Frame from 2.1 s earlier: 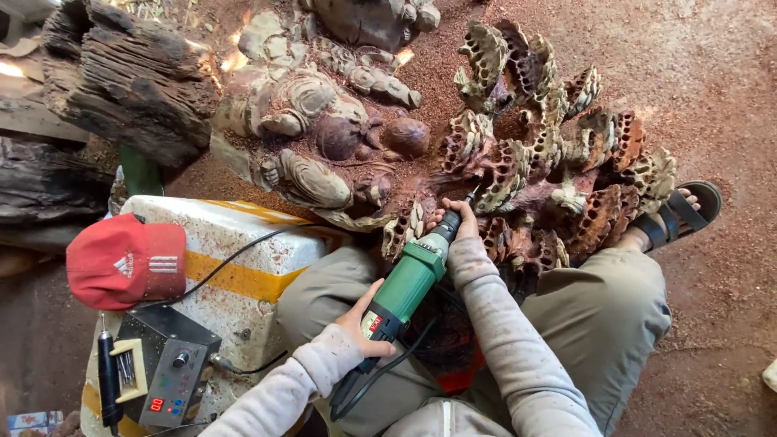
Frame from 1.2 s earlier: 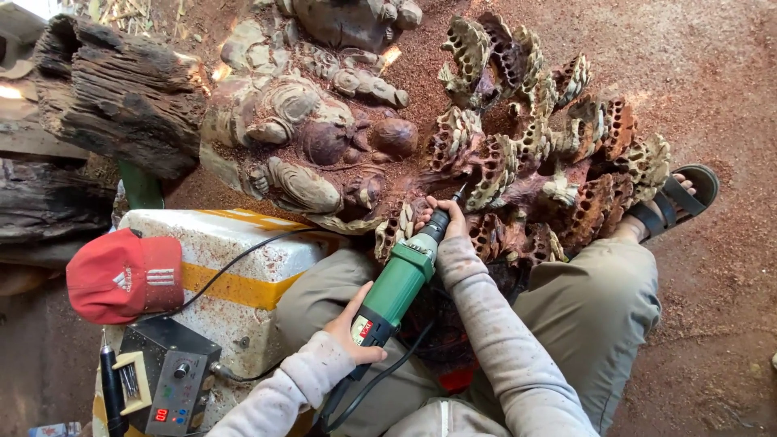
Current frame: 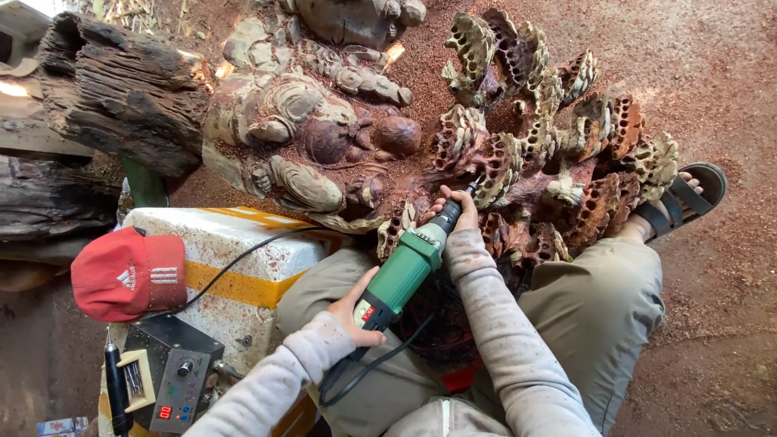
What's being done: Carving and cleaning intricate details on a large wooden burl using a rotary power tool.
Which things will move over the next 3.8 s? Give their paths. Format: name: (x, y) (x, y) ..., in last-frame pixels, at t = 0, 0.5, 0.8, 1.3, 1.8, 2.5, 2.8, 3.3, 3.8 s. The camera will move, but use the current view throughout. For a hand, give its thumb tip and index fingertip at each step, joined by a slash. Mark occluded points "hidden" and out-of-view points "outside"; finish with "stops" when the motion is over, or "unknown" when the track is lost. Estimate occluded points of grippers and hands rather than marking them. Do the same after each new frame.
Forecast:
green rotary die grinder: (403, 272) (398, 252) (402, 243) (400, 236) (401, 241) (399, 240) (399, 237) (397, 234) (408, 297)
left hand: (395, 343)/(383, 266) (377, 326)/(376, 244) (379, 313)/(380, 234) (374, 301)/(377, 224) (386, 314)/(380, 233) (378, 306)/(379, 226) (376, 305)/(377, 228) (373, 303)/(375, 224) (370, 376)/(371, 290)
right hand: (453, 191)/(444, 183) (458, 184)/(447, 177) (465, 176)/(453, 169) (465, 175)/(454, 166) (461, 165)/(448, 160) (461, 171)/(450, 165) (463, 169)/(453, 163) (463, 171)/(453, 166) (466, 208)/(459, 201)

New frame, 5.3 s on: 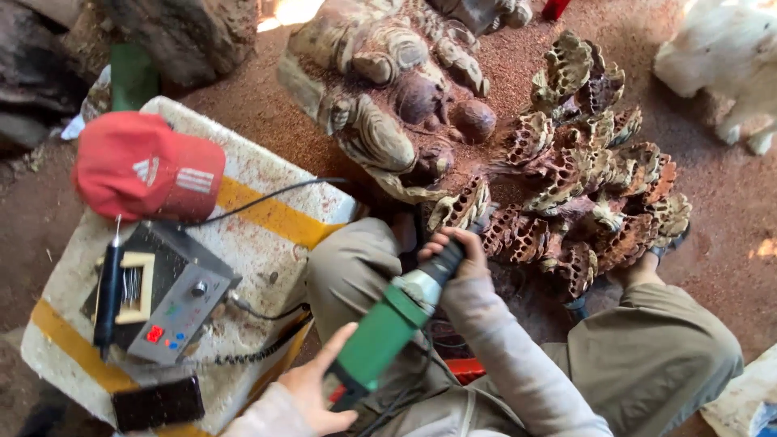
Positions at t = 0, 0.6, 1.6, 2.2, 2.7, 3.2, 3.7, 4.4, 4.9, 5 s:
green rotary die grinder: (388, 330) (381, 275) (386, 274) (374, 338) (430, 343) (442, 359) (465, 386) (448, 356) (458, 357) (454, 358)
left hand: (345, 417)/(350, 325) (331, 353)/(343, 265) (339, 352)/(350, 263) (297, 390)/(330, 345) (448, 209)/(462, 195) (437, 192)/(441, 195) (442, 412)/(447, 368) (423, 422)/(424, 344) stops
right hand: (454, 231)/(451, 228) (451, 208)/(446, 208) (455, 206)/(448, 206) (446, 236)/(439, 236) (520, 277)/(507, 272) (533, 295)/(523, 289) (573, 338)/(564, 330) (508, 280)/(500, 276) (521, 283)/(514, 274) (518, 283)/(510, 276)

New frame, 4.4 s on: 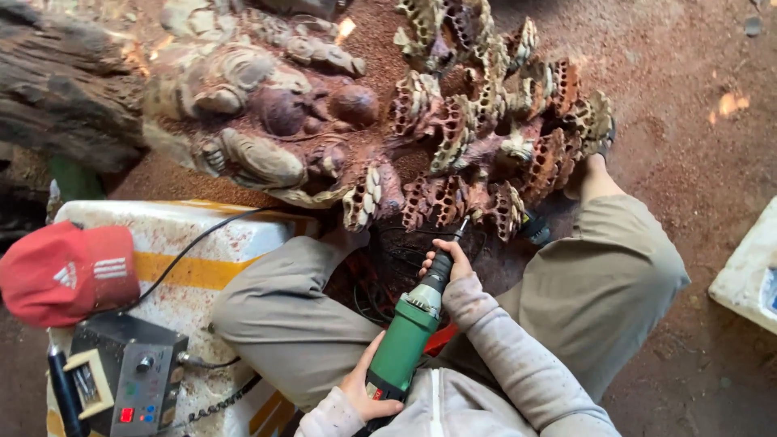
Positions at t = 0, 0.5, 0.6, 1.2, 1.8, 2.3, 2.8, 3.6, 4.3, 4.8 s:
green rotary die grinder: (407, 336) (416, 333) (413, 336) (414, 337) (416, 336) (399, 349) (394, 349) (408, 333) (412, 332) (410, 321)
left hand: (396, 407)/(383, 333) (405, 401)/(389, 328) (400, 403)/(388, 330) (397, 405)/(387, 332) (399, 405)/(388, 333) (385, 414)/(372, 346) (393, 409)/(372, 347) (406, 389)/(384, 332) (409, 383)/(389, 327) (421, 378)/(394, 319)
right hand: (442, 244)/(436, 243) (456, 242)/(450, 236) (454, 243)/(447, 240) (456, 247)/(452, 247) (456, 248)/(451, 248) (432, 257)/(429, 259) (416, 258)/(412, 261) (428, 247)/(423, 248) (434, 245)/(429, 245) (429, 238)/(426, 241)

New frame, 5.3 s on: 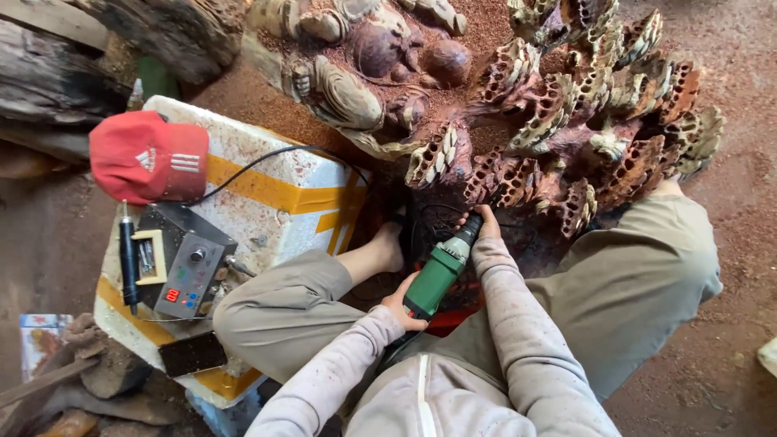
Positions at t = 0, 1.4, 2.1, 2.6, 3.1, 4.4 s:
left hand: (434, 325)/(420, 270) (433, 326)/(421, 273) (424, 315)/(419, 265) (429, 310)/(423, 264) (429, 306)/(423, 262) (430, 303)/(423, 258)

